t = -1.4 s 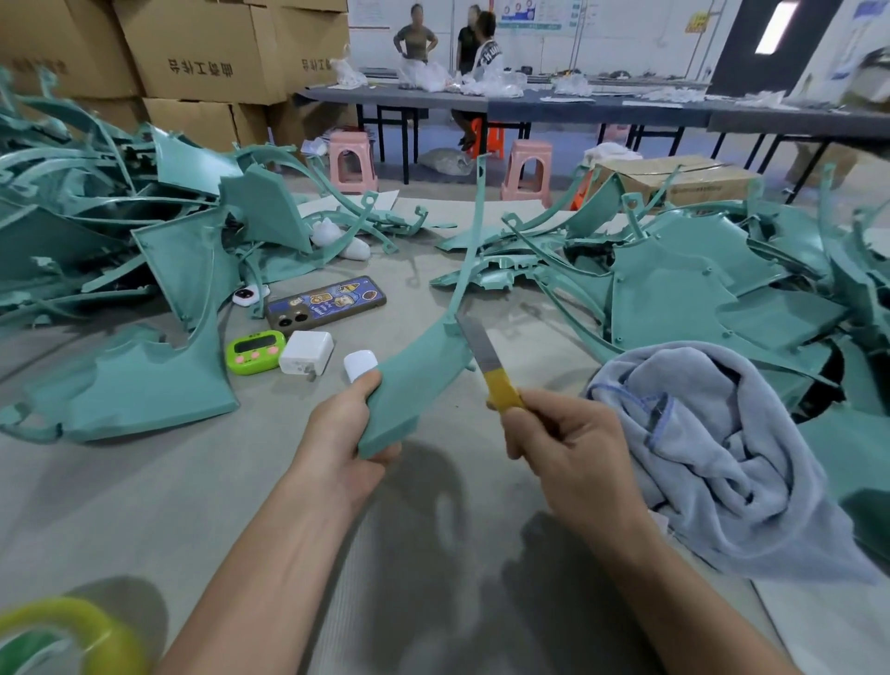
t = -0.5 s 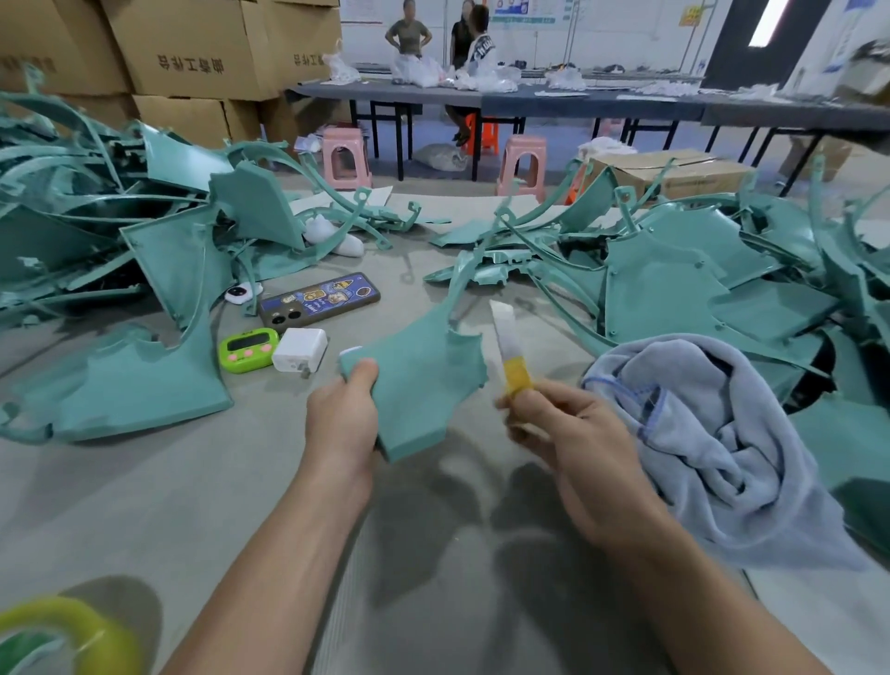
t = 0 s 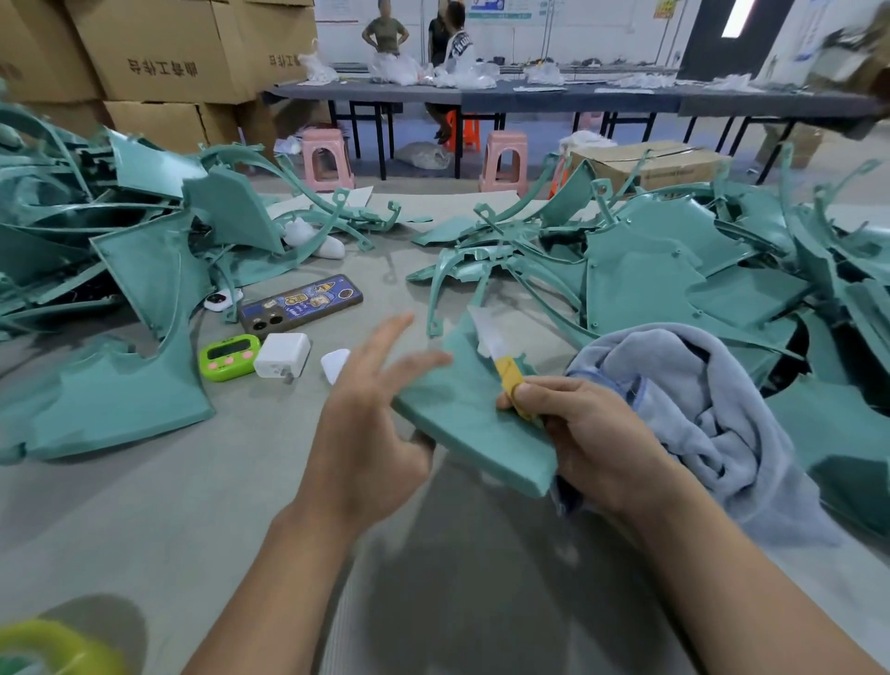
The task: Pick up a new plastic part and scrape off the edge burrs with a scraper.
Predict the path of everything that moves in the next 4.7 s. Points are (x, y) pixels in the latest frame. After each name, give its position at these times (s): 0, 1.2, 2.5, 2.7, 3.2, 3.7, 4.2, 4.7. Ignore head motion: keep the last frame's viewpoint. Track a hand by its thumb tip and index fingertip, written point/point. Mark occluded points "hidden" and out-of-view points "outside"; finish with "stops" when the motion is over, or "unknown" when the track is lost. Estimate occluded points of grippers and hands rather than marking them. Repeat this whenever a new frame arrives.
teal plastic panel with curved arm: (466, 406) (431, 350) (454, 368) (473, 367) (470, 352) (475, 356) (481, 365) (481, 370)
yellow-handled scraper knife: (503, 362) (530, 341) (476, 369) (561, 357) (551, 337) (556, 346) (574, 326) (563, 324)
left hand: (430, 426)/(455, 357) (390, 383)/(400, 359) (445, 367)/(438, 358) (443, 368)/(439, 362) (427, 369)/(442, 343) (427, 364)/(439, 346) (432, 368)/(439, 345) (432, 387)/(421, 345)
right hand: (509, 398)/(497, 401) (534, 375)/(520, 388) (487, 402)/(490, 434) (564, 382)/(554, 413) (550, 370)/(529, 390) (555, 370)/(553, 410) (561, 359)/(545, 378) (546, 360)/(538, 377)

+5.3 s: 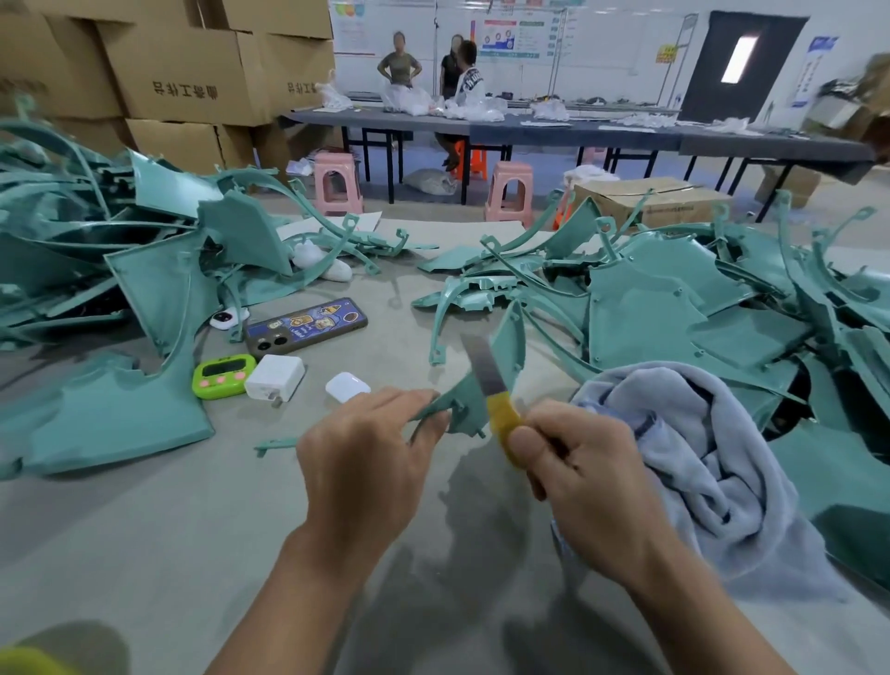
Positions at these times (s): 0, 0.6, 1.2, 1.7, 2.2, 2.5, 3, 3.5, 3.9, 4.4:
teal plastic panel with curved arm: (470, 397) (481, 398) (481, 389) (526, 397) (449, 375) (404, 348) (423, 396) (363, 348) (434, 393) (410, 394)
yellow-handled scraper knife: (495, 392) (514, 385) (553, 358) (530, 368) (509, 380) (493, 402) (509, 397) (597, 339) (536, 369) (604, 377)
left hand: (440, 409)/(431, 398) (435, 405)/(431, 406) (433, 406)/(429, 407) (523, 511)/(512, 405) (469, 454)/(465, 413) (463, 434)/(442, 402) (407, 397)/(373, 353) (350, 371)/(354, 342) (408, 411)/(432, 370) (402, 406)/(426, 374)
right hand: (511, 427)/(538, 470) (543, 403)/(567, 445) (556, 389)/(550, 419) (532, 405)/(524, 420) (515, 417)/(500, 421) (502, 438)/(482, 456) (519, 427)/(509, 448) (607, 379)/(594, 399) (550, 390)/(550, 427) (618, 387)/(630, 438)

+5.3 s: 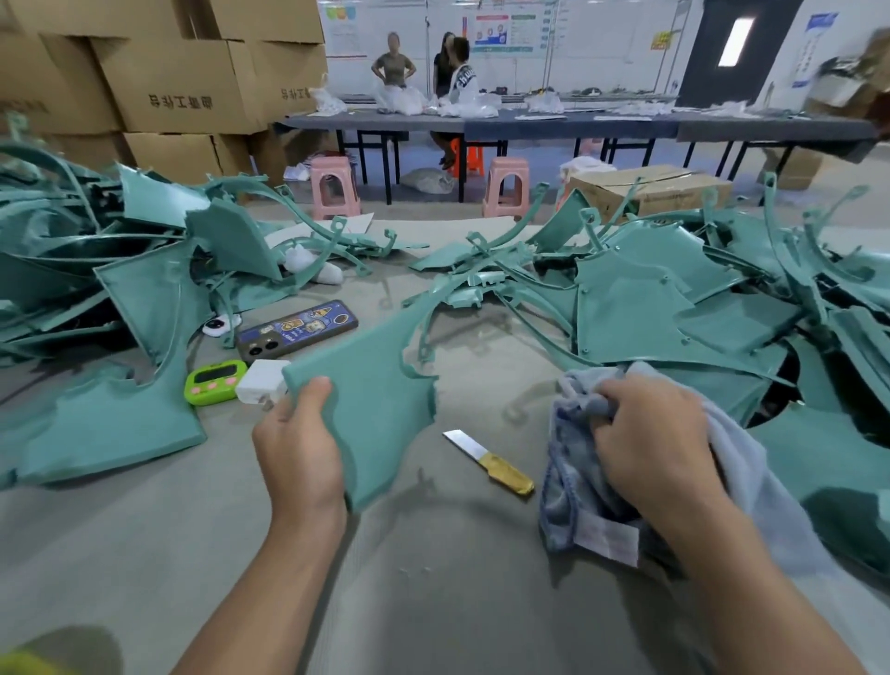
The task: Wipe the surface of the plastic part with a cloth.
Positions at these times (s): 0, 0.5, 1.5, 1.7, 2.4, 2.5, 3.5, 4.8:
teal plastic panel with curved arm: (373, 404) (378, 378) (361, 372) (369, 373) (401, 382) (395, 375) (327, 427) (353, 463)
light blue-grey cloth: (667, 473) (500, 433) (443, 433) (479, 438) (512, 394) (524, 392) (411, 442) (428, 438)
left hand: (326, 380)/(339, 374) (387, 389)/(414, 380) (349, 382)/(368, 415) (361, 386)/(368, 434) (397, 396)/(403, 364) (383, 391)/(390, 384) (329, 360)/(402, 367) (336, 391)/(376, 380)
right hand: (595, 402)/(598, 408) (398, 421)/(397, 394) (401, 383)/(429, 358) (409, 386)/(416, 361) (562, 297)/(552, 319) (584, 300)/(573, 315) (371, 410)/(367, 379) (346, 364)/(363, 382)

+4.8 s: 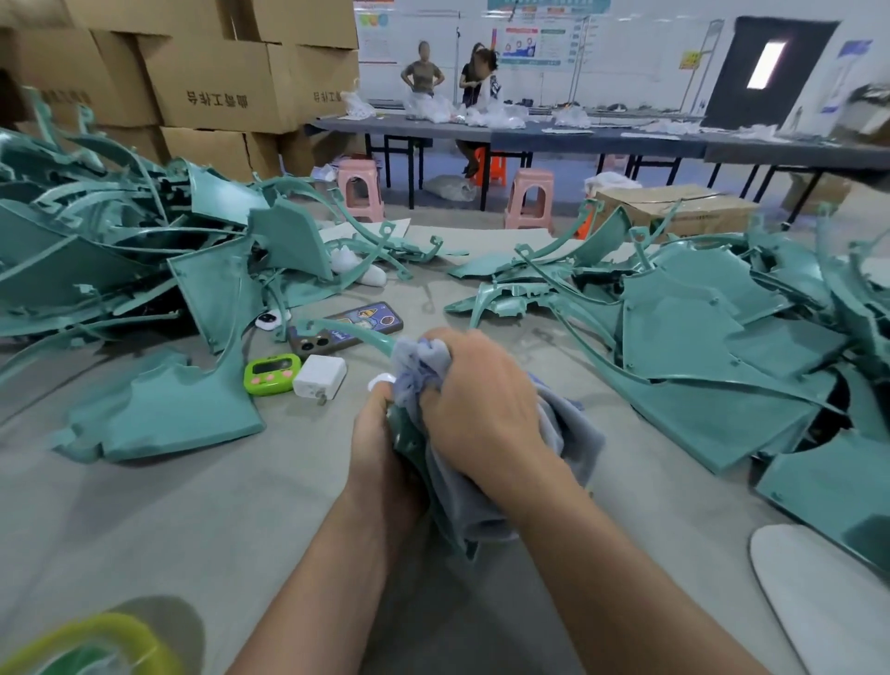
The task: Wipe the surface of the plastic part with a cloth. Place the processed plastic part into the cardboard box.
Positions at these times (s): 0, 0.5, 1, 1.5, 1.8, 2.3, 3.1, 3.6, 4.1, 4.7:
teal plastic panel with curved arm: (417, 459) (415, 437) (447, 479) (471, 436) (494, 443) (600, 409) outside outside hidden hidden
light blue-grey cloth: (521, 438) (570, 435) (585, 442) stops
left hand: (399, 389)/(446, 381) (360, 390)/(405, 357) (422, 400)/(460, 385) (433, 390)/(442, 419) (478, 446)/(489, 424) (602, 517)/(580, 382) outside outside outside outside
right hand: (422, 364)/(441, 383) (526, 403)/(505, 372) (478, 422)/(479, 449) (489, 464)/(480, 420) (526, 403)/(515, 407) (595, 433)/(577, 412) outside outside outside outside

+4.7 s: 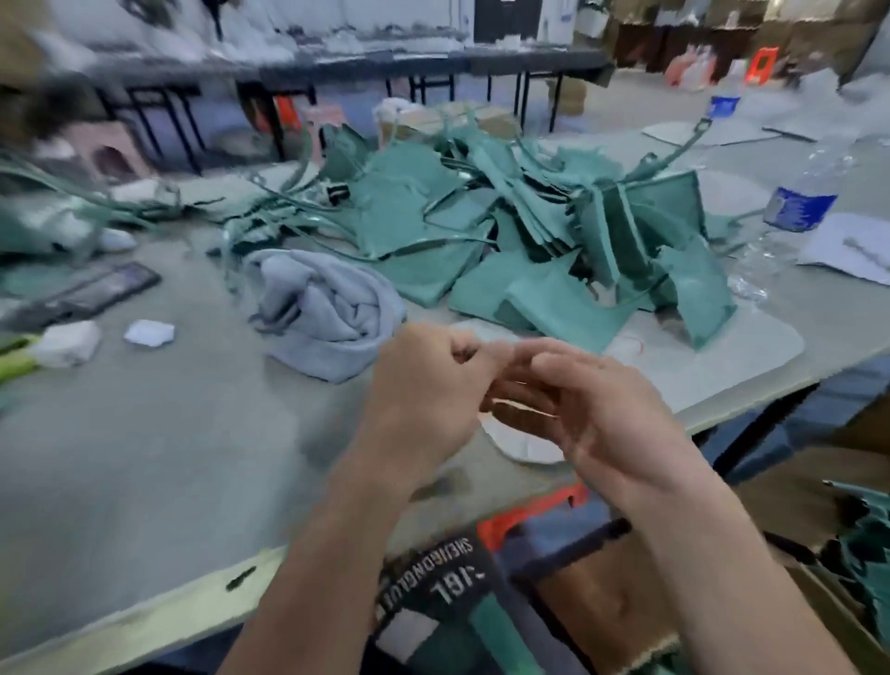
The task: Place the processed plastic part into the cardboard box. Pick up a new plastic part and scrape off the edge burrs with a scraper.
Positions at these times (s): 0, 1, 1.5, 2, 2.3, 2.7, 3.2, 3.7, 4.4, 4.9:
yellow-handled scraper knife: hidden hidden hidden hidden hidden hidden (253, 290) (253, 290) (287, 292) (194, 276)
light blue-grey cloth: (323, 312) (323, 312) (323, 312) (314, 324) (268, 339) (268, 339) (376, 266) (426, 265) stops
teal plastic panel with curved arm: (424, 271) (424, 271) (294, 222) (261, 163) (204, 220) (124, 277) (177, 330) (203, 371) (228, 374) (237, 357)
left hand: (505, 339)/(496, 387) (188, 340)/(166, 313) (202, 330)/(173, 299) (298, 364)/(305, 297) (148, 341)/(158, 323) (83, 348)/(69, 340) (88, 343)/(85, 323) (112, 336)/(130, 319) (179, 341)/(165, 310) (186, 328)/(190, 319)
right hand: (527, 370)/(498, 356) (321, 270)/(308, 242) (227, 94)/(210, 95) (134, 198)/(109, 198) (119, 308)/(92, 322) (186, 309)/(165, 237) (402, 207)/(383, 136) (383, 301)/(383, 299) (364, 309)/(360, 314) (274, 335)/(274, 329)

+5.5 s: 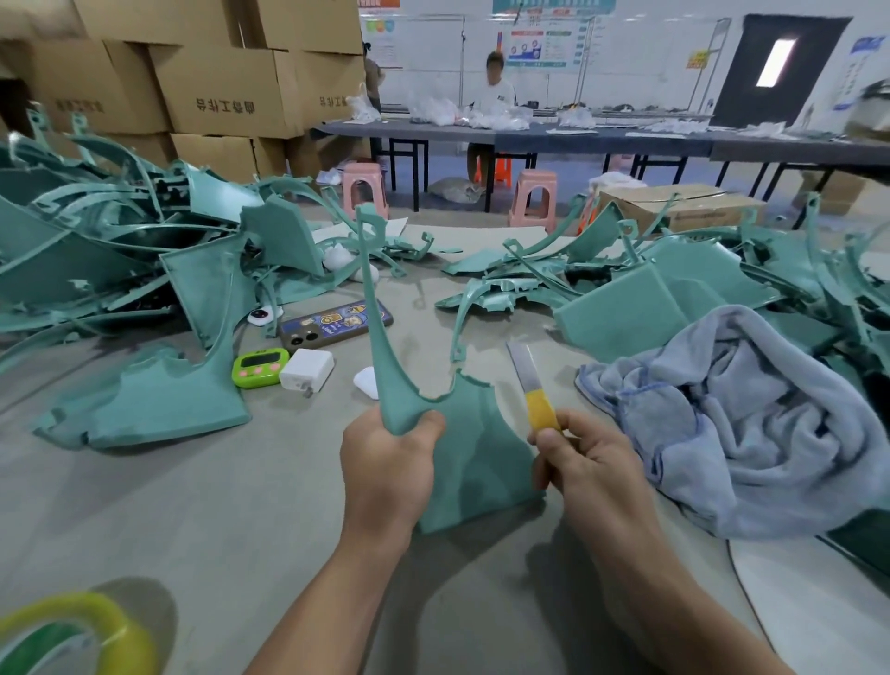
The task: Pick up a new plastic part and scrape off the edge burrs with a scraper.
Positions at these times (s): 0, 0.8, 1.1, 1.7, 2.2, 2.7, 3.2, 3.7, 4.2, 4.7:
yellow-handled scraper knife: (534, 391) (506, 409) (500, 413) (503, 398) (477, 413) (487, 399) (498, 404) (527, 394) (546, 388) (539, 402)
teal plastic panel with curved arm: (470, 457) (470, 458) (466, 459) (472, 456) (467, 459) (473, 462) (476, 466) (492, 500) (492, 567) (481, 595)
left hand: (435, 415)/(430, 422) (421, 412)/(416, 442) (422, 411)/(419, 430) (428, 406)/(420, 430) (433, 404)/(428, 426) (427, 408)/(413, 442) (429, 411)/(418, 446) (463, 437)/(468, 451) (482, 480)/(497, 493) (493, 513)/(501, 529)
right hand: (537, 431)/(530, 443) (524, 445)/(523, 464) (523, 443)/(530, 461) (530, 427)/(542, 449) (509, 439)/(536, 465) (523, 434)/(542, 459) (528, 435)/(547, 461) (552, 420)/(564, 450) (575, 411)/(598, 438) (572, 419)/(594, 442)

